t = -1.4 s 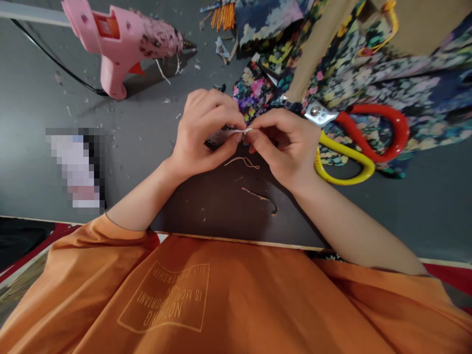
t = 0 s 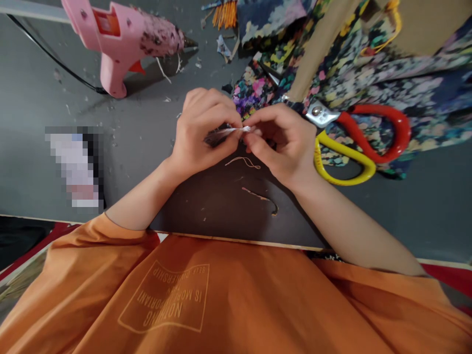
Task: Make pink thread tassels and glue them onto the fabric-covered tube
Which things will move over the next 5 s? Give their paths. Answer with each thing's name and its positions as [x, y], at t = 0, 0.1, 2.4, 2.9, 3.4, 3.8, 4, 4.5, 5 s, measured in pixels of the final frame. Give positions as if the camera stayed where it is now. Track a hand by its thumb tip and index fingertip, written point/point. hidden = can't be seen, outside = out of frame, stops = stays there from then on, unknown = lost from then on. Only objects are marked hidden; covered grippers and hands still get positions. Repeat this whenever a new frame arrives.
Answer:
pink hot glue gun: [122, 40] [122, 40] hidden [162, 98] [166, 103] [157, 106] [161, 102] [165, 108] [165, 112]
pale pink thread tassel: [233, 131] [233, 131] [223, 130] [217, 134] [216, 137] [219, 135] [219, 134] [220, 138] [219, 139]

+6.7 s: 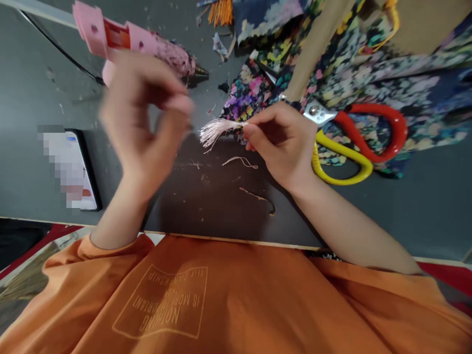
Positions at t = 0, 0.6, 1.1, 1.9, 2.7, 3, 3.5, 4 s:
pale pink thread tassel: [221, 129] [224, 130] [237, 126] [236, 126] [229, 120] [225, 121] [227, 131] [229, 132]
left hand: [212, 121]/[212, 107] [241, 131]/[227, 118] [236, 128]/[230, 125] [237, 149]/[236, 145] [230, 140]/[213, 149] [232, 144]/[214, 151] [234, 133]/[235, 130] [239, 135]/[235, 128]

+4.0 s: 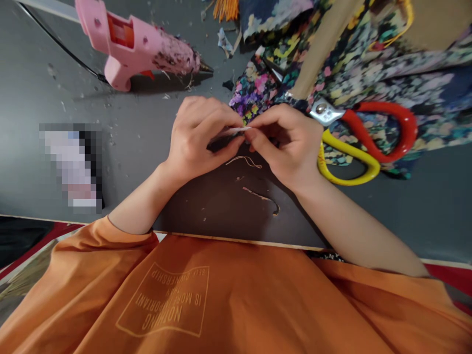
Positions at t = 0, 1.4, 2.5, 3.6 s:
pale pink thread tassel: [233, 131] [236, 130] [237, 122] [225, 163]
left hand: [244, 134]/[239, 127] [239, 135]/[239, 129] [233, 124]/[232, 127] [235, 162]/[228, 150]
right hand: [246, 131]/[246, 133] [244, 134]/[242, 125] [249, 126]/[247, 127] [262, 123]/[265, 127]

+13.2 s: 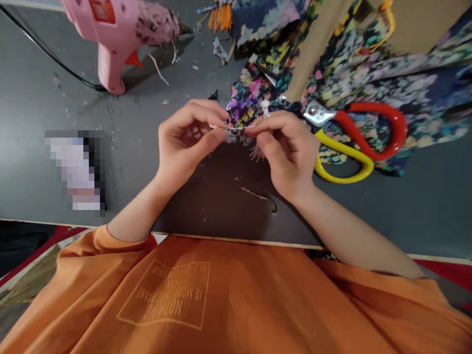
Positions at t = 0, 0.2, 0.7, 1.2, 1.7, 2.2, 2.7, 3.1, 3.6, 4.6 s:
pale pink thread tassel: [262, 133] [265, 128] [264, 136] [260, 128] [255, 135] [250, 140] [248, 142] [247, 143] stops
single pink thread strand: [233, 129] [229, 123] [219, 136] [220, 129] [228, 137] [231, 142] [233, 143] stops
left hand: [229, 133]/[226, 131] [218, 123]/[219, 125] [230, 138]/[218, 139] [225, 132]/[223, 129] [223, 136]/[227, 140] [232, 141]/[227, 149] [229, 141]/[229, 148] stops
right hand: [259, 135]/[247, 137] [263, 131]/[251, 131] [265, 136]/[264, 141] [258, 137]/[260, 128] [257, 136]/[251, 130] [250, 144]/[248, 137] [248, 146]/[246, 140] [248, 145]/[244, 142] [244, 147]/[242, 143] [244, 147]/[239, 144]

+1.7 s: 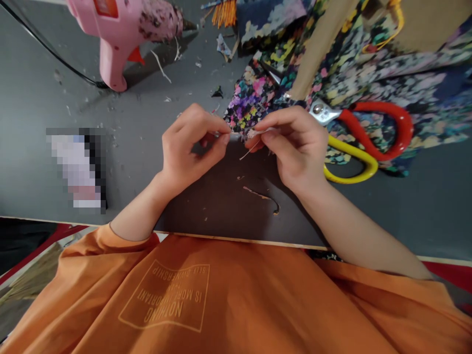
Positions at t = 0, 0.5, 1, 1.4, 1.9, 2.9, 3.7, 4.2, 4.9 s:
pale pink thread tassel: [258, 134] [253, 138] [251, 140] stops
single pink thread strand: [232, 135] [234, 140] [236, 141] [236, 143] [236, 144] [236, 145] [229, 147] [229, 146] [229, 142]
left hand: [226, 134]/[230, 139] [235, 139]/[230, 147] [232, 140]/[232, 147] [232, 140]/[232, 146] [233, 141]/[232, 147] [233, 143]/[234, 146] [240, 150]/[245, 141] [239, 148]/[241, 144] [236, 149]/[246, 137]
right hand: [261, 135]/[254, 128] [253, 143]/[252, 136] [251, 144]/[249, 139] [251, 144]/[247, 140] [247, 145]/[245, 141] [246, 146]/[242, 143] stops

